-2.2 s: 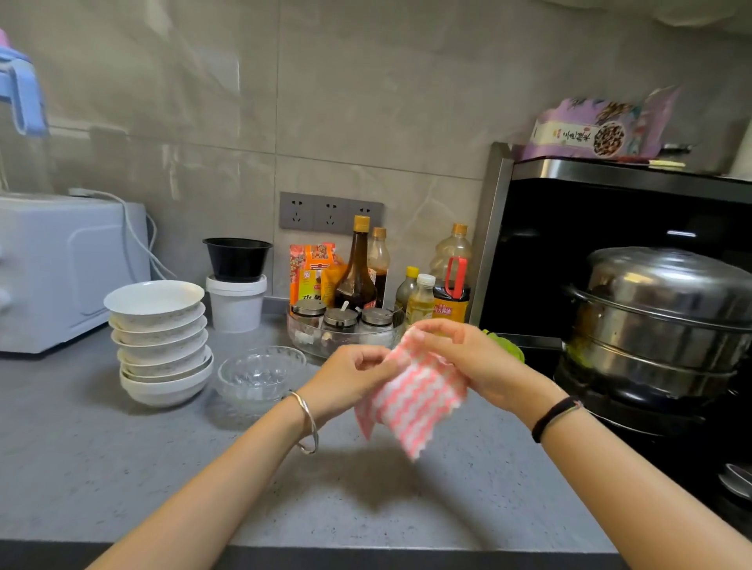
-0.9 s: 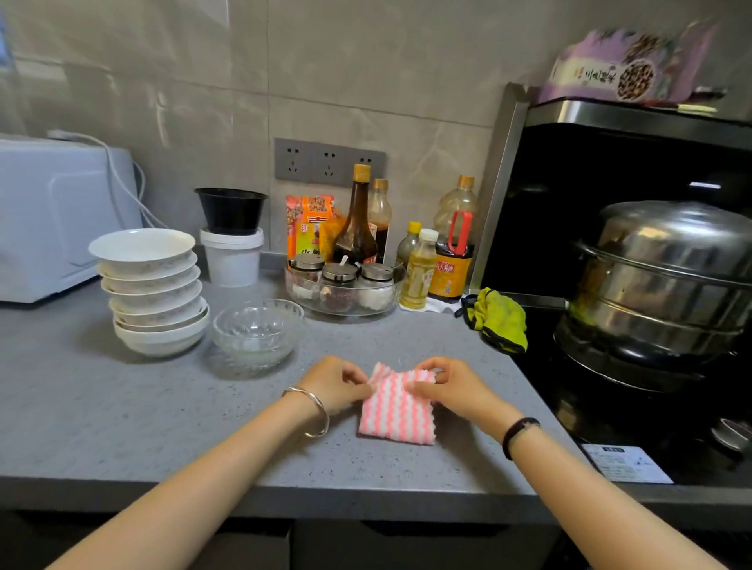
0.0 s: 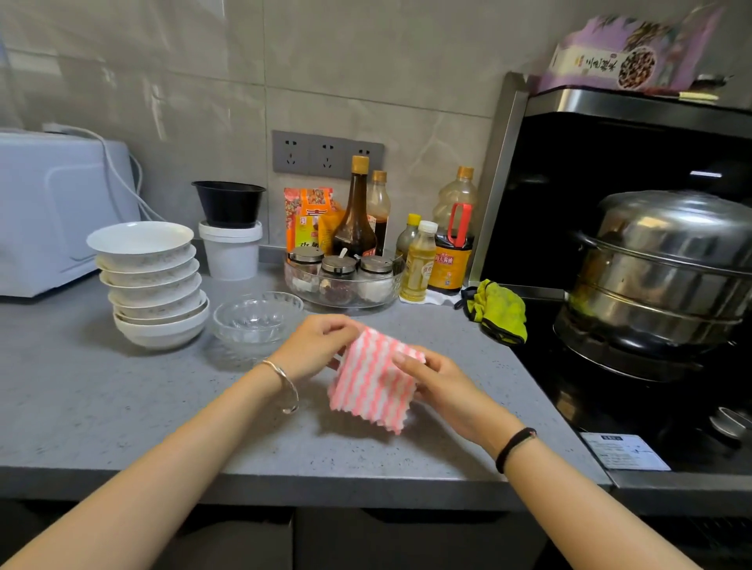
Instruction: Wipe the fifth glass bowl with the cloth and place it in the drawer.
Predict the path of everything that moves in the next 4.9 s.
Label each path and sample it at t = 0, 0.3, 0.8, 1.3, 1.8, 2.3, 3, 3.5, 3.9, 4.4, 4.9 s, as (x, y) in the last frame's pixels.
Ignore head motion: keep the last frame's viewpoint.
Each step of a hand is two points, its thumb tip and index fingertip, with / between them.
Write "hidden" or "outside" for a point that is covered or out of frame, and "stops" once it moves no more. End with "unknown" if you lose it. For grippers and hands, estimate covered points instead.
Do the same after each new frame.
pink and white striped cloth: (376, 380) (359, 361) (354, 351) (414, 293) (438, 284) (418, 327) (415, 323) (386, 326) (455, 332) (456, 338) (399, 325)
patterned clear glass bowl: (259, 320) (259, 320) (258, 320) (347, 254) (399, 315) (406, 337) (401, 342) (387, 344) (410, 343) (413, 347) (391, 337)
left hand: (359, 330)/(369, 340) (303, 305)/(298, 300) (287, 319)/(278, 333) (314, 225)/(331, 259) (355, 273)/(381, 319) (373, 289)/(401, 347) (365, 290)/(394, 349) (362, 282)/(400, 335) (358, 281)/(377, 350) (406, 255)/(396, 327) (360, 268)/(382, 323)
right hand: (390, 357)/(380, 361) (357, 343)/(351, 345) (357, 327)/(347, 330) (438, 271)/(417, 270) (435, 287)/(424, 276) (421, 304)/(406, 267) (423, 291)/(399, 264) (390, 308)/(373, 271) (446, 285)/(410, 291) (443, 287)/(438, 317) (409, 298)/(392, 257)

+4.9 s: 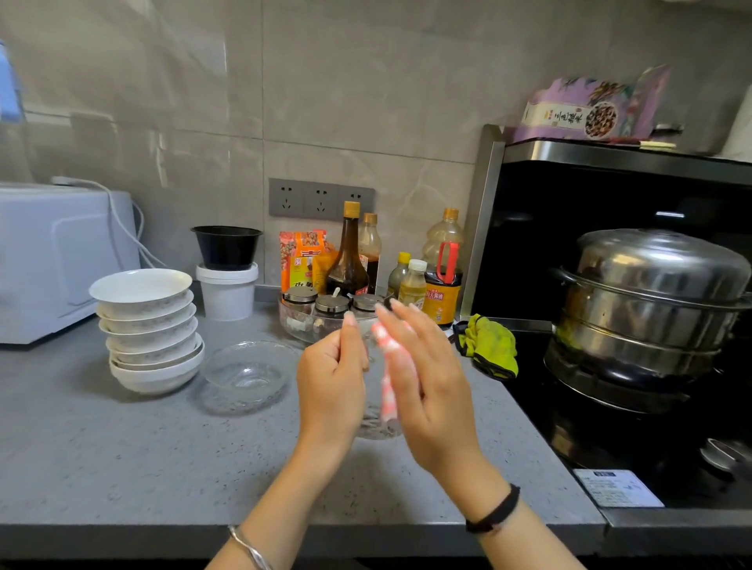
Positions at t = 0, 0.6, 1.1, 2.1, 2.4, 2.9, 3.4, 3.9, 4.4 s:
pink and white striped cloth: (387, 369) (396, 365) (434, 370) (392, 366) (426, 351) (389, 365) (444, 367) (444, 366) (379, 362)
patterned clear glass bowl: (378, 382) (382, 381) (396, 383) (387, 383) (391, 371) (378, 377) (393, 369) (402, 385) (375, 376)
left hand: (350, 315)/(370, 367) (351, 320)/(364, 374) (353, 322)/(358, 382) (364, 319)/(384, 376) (346, 312)/(356, 375) (348, 317)/(371, 374) (335, 311)/(353, 371) (370, 299)/(383, 368) (339, 304)/(370, 362)
right hand: (395, 343)/(379, 304) (405, 334)/(389, 299) (430, 328)/(400, 332) (400, 338)/(381, 307) (434, 324)/(412, 293) (394, 337)/(379, 301) (436, 311)/(405, 315) (426, 309)/(435, 363) (385, 340)/(367, 295)

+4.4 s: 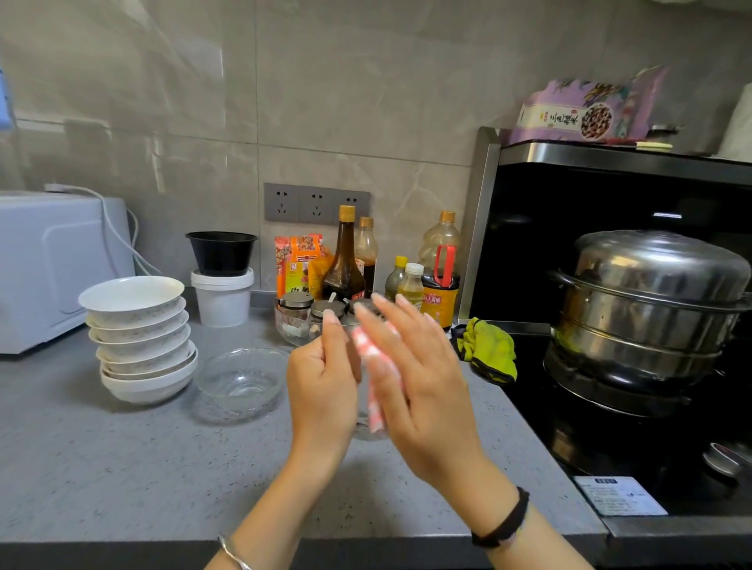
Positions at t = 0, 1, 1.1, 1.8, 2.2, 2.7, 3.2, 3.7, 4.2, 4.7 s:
pink and white striped cloth: (371, 371) (415, 358) (426, 370) (422, 386) (370, 383) (400, 369) (409, 367) (444, 391) (387, 380) (372, 364)
patterned clear glass bowl: (368, 385) (376, 382) (379, 382) (386, 413) (362, 396) (372, 389) (378, 391) (393, 396) (376, 398) (369, 398)
left hand: (330, 312)/(363, 371) (314, 319)/(332, 380) (312, 321)/(329, 382) (369, 329)/(365, 400) (332, 320)/(356, 381) (328, 319)/(342, 385) (331, 324)/(339, 391) (333, 325)/(360, 380) (346, 318)/(365, 381) (345, 318)/(383, 367)
right hand: (377, 349)/(359, 302) (419, 321)/(388, 311) (427, 321)/(393, 319) (410, 329)/(414, 397) (374, 350)/(355, 310) (404, 334)/(385, 302) (410, 326)/(380, 322) (431, 340)/(417, 371) (391, 345)/(370, 317) (379, 359)/(362, 315)

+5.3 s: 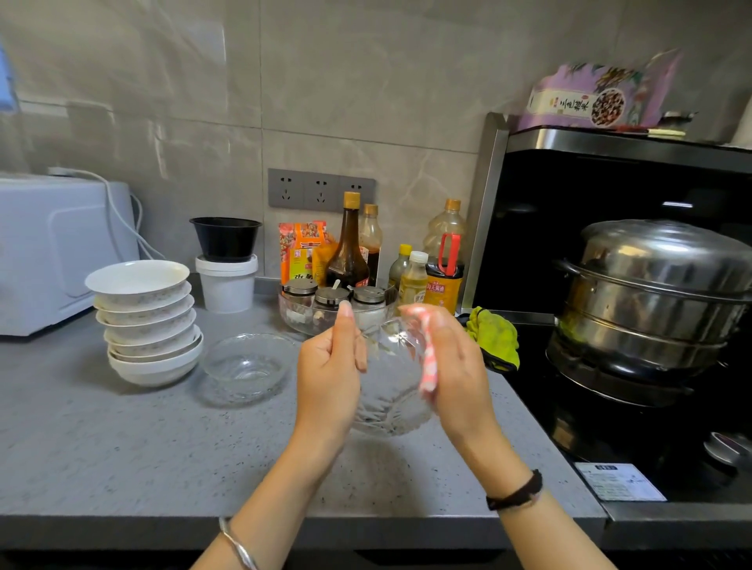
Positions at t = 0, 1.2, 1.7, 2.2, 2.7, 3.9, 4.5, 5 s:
pink and white striped cloth: (427, 353) (408, 358) (439, 350) (429, 354) (444, 364) (447, 375) (442, 412) (371, 434)
patterned clear glass bowl: (390, 376) (390, 373) (398, 364) (397, 376) (404, 384) (396, 379) (387, 409) (365, 417)
left hand: (346, 302)/(358, 366) (354, 301)/(375, 362) (351, 295)/(358, 356) (361, 299)/(364, 370) (362, 294)/(389, 352) (339, 315)/(361, 341) (351, 356)/(413, 394) (344, 411)/(360, 388)
right hand: (429, 311)/(398, 310) (417, 323)/(397, 285) (447, 307)/(420, 281) (439, 307)/(397, 322) (449, 308)/(444, 379) (454, 322)/(407, 336) (431, 370)/(427, 438) (361, 452)/(346, 370)

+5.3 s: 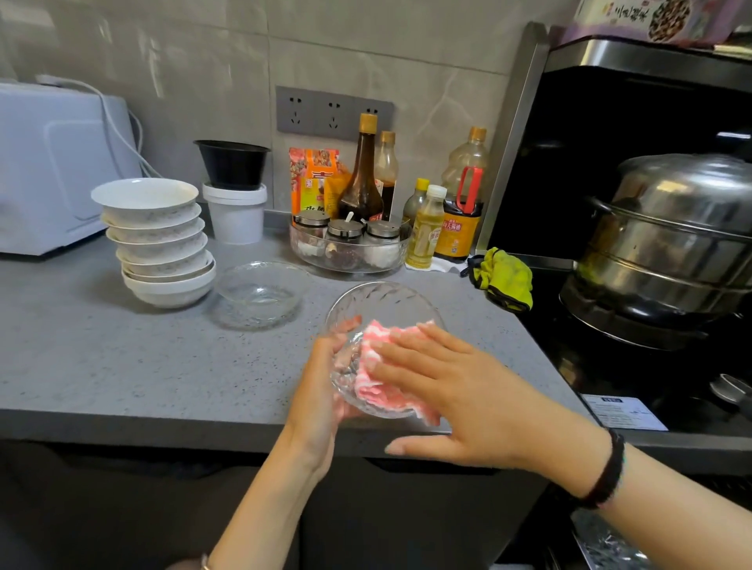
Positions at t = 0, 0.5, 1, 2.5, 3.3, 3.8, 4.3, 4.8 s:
pink and white striped cloth: (390, 368) (377, 380) (374, 388) (407, 364) (408, 347) (367, 377) (393, 369) (379, 377)
patterned clear glass bowl: (384, 348) (385, 349) (398, 340) (400, 337) (396, 330) (400, 324) (402, 332) (401, 326)
left hand: (344, 334)/(371, 319) (349, 328)/(362, 305) (354, 304)/(372, 296) (380, 317)/(390, 298) (371, 317)/(389, 290) (377, 317)/(388, 285) (387, 317)/(395, 294) (376, 311)/(388, 282)
right hand: (385, 436)/(369, 360) (407, 434)/(376, 388) (387, 443)/(360, 374) (413, 386)/(397, 361) (406, 384)/(403, 337) (374, 377)/(351, 344) (390, 410)/(373, 361) (381, 392)/(352, 345)

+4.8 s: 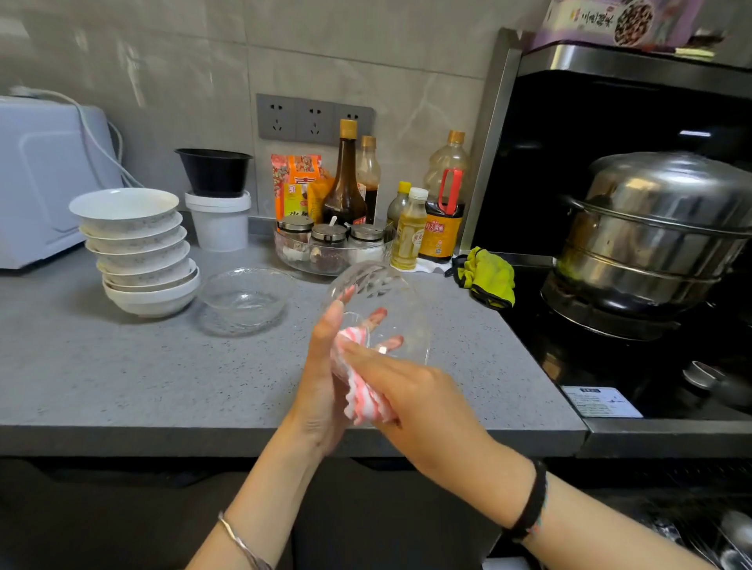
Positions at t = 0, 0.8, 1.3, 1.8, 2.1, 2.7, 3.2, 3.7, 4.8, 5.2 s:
pink and white striped cloth: (360, 376) (363, 374) (386, 353) (404, 319) (388, 364) (365, 354) (407, 340) (457, 308) (382, 342) (387, 332)
patterned clear glass bowl: (378, 326) (386, 325) (397, 323) (393, 347) (384, 336) (393, 334) (389, 343) (410, 341) (394, 311) (389, 306)
left hand: (351, 311)/(368, 284) (363, 321)/(375, 287) (392, 327)/(388, 294) (381, 318)/(396, 307) (357, 314)/(383, 300) (370, 312)/(399, 310) (350, 291)/(403, 312) (370, 298)/(408, 312) (354, 265)/(379, 292) (345, 269)/(386, 293)
right hand: (362, 390)/(332, 346) (359, 393)/(341, 355) (379, 399)/(360, 357) (433, 347)/(389, 299) (371, 444)/(373, 358) (340, 422)/(348, 336) (372, 358)/(369, 358) (446, 301)/(432, 297) (361, 339)/(385, 264) (370, 326)/(401, 255)

